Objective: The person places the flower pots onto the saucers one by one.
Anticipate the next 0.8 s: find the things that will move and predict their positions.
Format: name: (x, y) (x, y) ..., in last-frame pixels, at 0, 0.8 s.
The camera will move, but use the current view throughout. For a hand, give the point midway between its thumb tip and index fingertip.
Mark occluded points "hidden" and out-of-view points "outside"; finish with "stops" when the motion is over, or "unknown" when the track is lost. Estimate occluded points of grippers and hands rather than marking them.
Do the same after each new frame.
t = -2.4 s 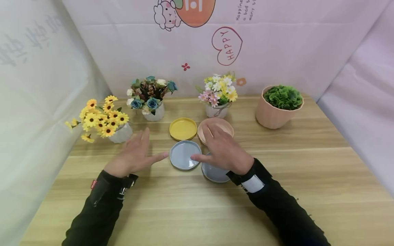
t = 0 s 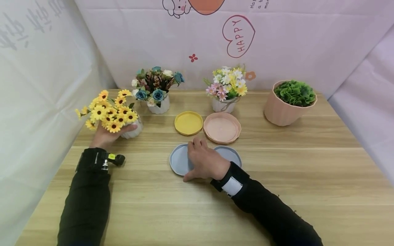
white pot of yellow daisies: (116, 118) (129, 124)
left hand: (131, 116) (146, 125)

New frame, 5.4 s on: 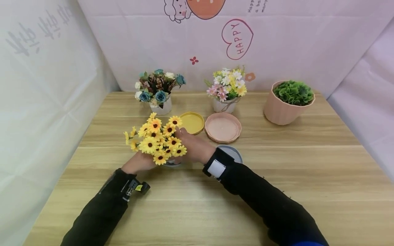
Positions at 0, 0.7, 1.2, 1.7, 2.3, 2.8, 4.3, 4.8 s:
white pot of yellow daisies: (161, 142) (138, 136) (122, 130) (114, 124) stops
blue-gray saucer: (174, 154) (151, 147) (137, 142) (129, 135) (131, 134) stops
yellow saucer: (190, 123) (190, 123) (190, 123) (190, 123) (190, 123) (190, 124) (191, 141) (194, 149)
right hand: (175, 146) (152, 141) (140, 134) (134, 130) (142, 126) (187, 121) (195, 145) (199, 153)

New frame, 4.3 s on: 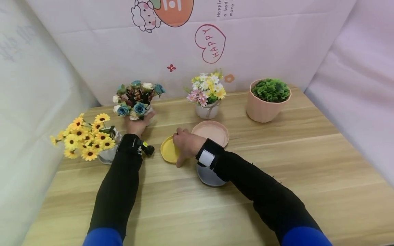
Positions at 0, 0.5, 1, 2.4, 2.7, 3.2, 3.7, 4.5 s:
white pot of blue and cream roses: (139, 105) (139, 105) (139, 106) (149, 124) (149, 125) (153, 130) stops
yellow saucer: (175, 149) (179, 157) (181, 159) stops
right hand: (180, 153) (184, 160) (186, 162) (185, 161) (185, 161) (185, 161) (186, 162) (171, 145)

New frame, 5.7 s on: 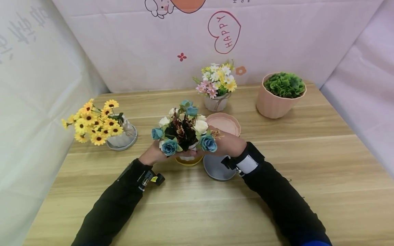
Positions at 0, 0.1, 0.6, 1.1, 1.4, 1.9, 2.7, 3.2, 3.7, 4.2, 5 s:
white pot of blue and cream roses: (184, 132) (184, 132) (184, 133) (185, 134) (185, 135) (179, 132) (161, 119) (153, 109) (151, 104) stops
yellow saucer: (189, 152) (189, 152) (189, 152) (189, 152) (189, 154) (186, 151) (168, 136) (162, 126) (158, 120) stops
left hand: (199, 145) (200, 145) (200, 146) (189, 152) (194, 147) (191, 143) (170, 125) (163, 117) (153, 115) (159, 114) (167, 140)
right hand: (194, 142) (195, 143) (196, 146) (194, 145) (193, 144) (190, 143) (170, 127) (170, 126) (166, 119) (165, 124) (218, 144)

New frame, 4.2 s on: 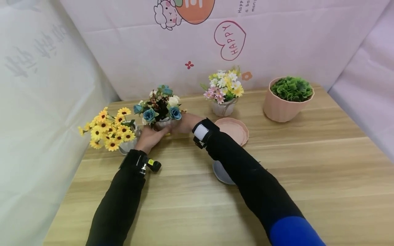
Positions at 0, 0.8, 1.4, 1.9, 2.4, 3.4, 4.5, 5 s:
pot of white, pink and yellow flowers: (224, 92) (224, 92) (224, 92) (224, 92) (224, 92) (224, 91) (215, 95) (210, 99)
left hand: (168, 120) (177, 145) (203, 127) (216, 109) (229, 102) (232, 97) (221, 99) (217, 102)
right hand: (174, 129) (227, 148) (234, 169) (228, 170) stops

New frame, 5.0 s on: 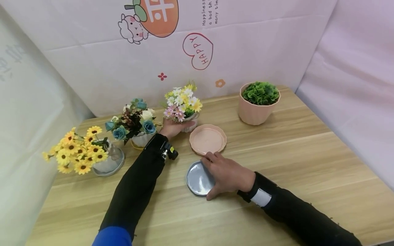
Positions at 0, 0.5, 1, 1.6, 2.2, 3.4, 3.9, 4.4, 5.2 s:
pot of white, pink and yellow flowers: (183, 108) (180, 112) (177, 118) (172, 125) (167, 136) (158, 150) (155, 152) (155, 153) (155, 148)
blue-gray saucer: (203, 178) (202, 178) (202, 178) (202, 179) (201, 178) (197, 176) stops
left hand: (192, 111) (188, 117) (185, 123) (184, 131) (179, 140) (170, 158) stops
right hand: (207, 179) (207, 180) (206, 179) (206, 179) (205, 179) (203, 177) (199, 177) (169, 165) (163, 160)

